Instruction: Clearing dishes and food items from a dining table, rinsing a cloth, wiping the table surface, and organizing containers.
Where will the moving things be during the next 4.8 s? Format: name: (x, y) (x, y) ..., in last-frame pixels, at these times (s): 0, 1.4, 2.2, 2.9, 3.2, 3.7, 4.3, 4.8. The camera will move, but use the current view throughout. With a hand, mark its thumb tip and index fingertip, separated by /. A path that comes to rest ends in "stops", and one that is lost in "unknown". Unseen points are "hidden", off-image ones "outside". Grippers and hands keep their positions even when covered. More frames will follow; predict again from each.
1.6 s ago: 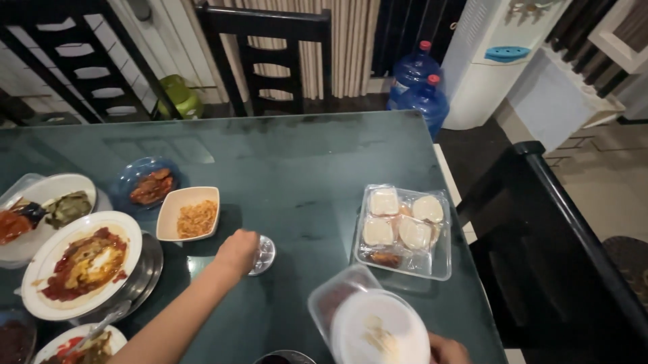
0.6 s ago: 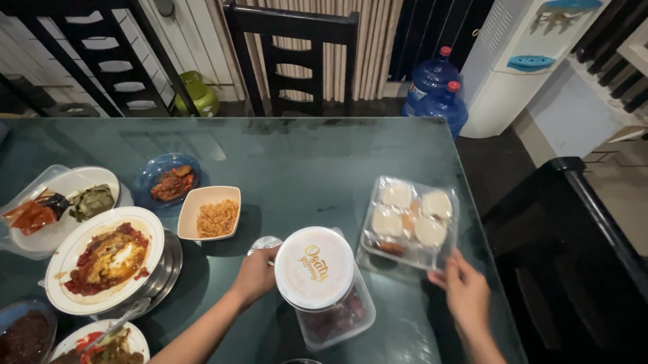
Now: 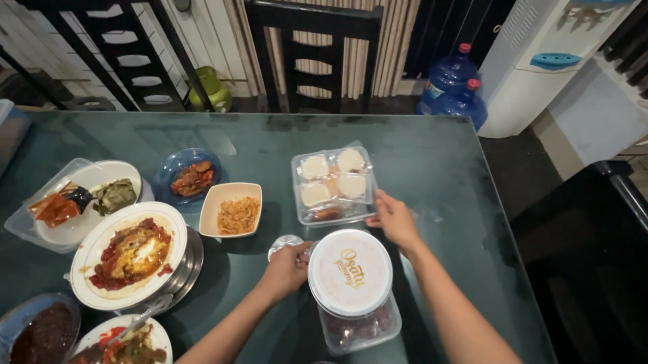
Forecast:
clear tray of wrapped white cakes: (334, 184) (341, 199) stops
off-white wiping cloth: hidden outside (396, 228) (410, 126) (418, 161) (441, 317) outside outside
left hand: (305, 264)/(312, 244) outside (252, 294)/(248, 278) (221, 304)/(213, 288) (258, 297)/(255, 278) outside outside outside
right hand: (378, 201)/(376, 191) outside (369, 239)/(362, 222) (390, 130)/(386, 120) (400, 176)/(395, 163) (419, 352)/(409, 324) outside outside

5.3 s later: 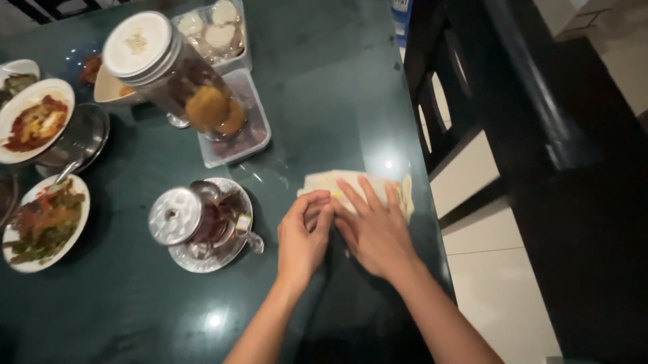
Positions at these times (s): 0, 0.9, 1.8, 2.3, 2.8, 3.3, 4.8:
off-white wiping cloth: (359, 194) (321, 2) (372, 17) (395, 186) hidden hidden outside
left hand: (329, 206)/(329, 190) (330, 119)/(327, 114) (325, 100)/(324, 92) (356, 192)/(358, 181) (455, 247)/(458, 236) (607, 185)/(604, 177) outside
right hand: (335, 222)/(331, 202) (303, 12)/(299, 3) (359, 40)/(362, 24) (376, 216)/(374, 187) unknown

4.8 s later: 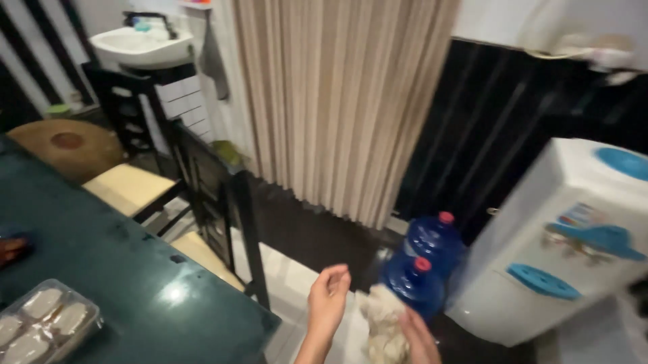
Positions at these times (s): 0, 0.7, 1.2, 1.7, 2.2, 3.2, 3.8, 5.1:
off-white wiping cloth: (384, 324) (301, 188) (269, 137) (204, 88) (111, 65) outside outside outside
left hand: (346, 273)/(347, 266) (290, 146)/(290, 144) (234, 113)/(232, 113) (163, 81)/(160, 82) (85, 73)/(81, 76) (17, 111)/(13, 115) (14, 113)/(10, 118) (37, 136)/(34, 139)

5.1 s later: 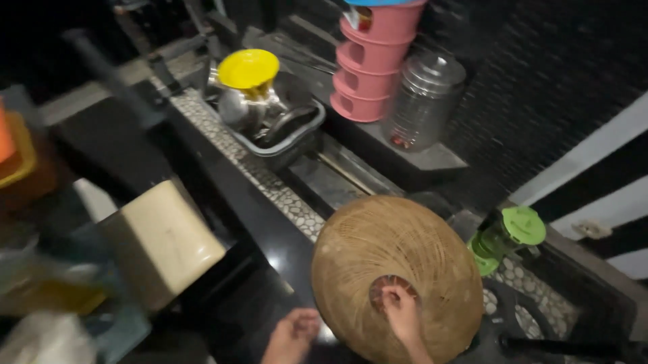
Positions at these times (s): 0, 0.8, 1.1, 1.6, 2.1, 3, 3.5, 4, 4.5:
left hand: (318, 324)/(317, 315) (355, 314)/(355, 312) (338, 309)/(338, 307) (282, 301)/(278, 296) (157, 307)/(150, 294) unknown
right hand: (384, 294)/(382, 291) (393, 315)/(397, 300) (399, 301)/(399, 296) (408, 277)/(412, 270) (407, 323)/(408, 307) unknown

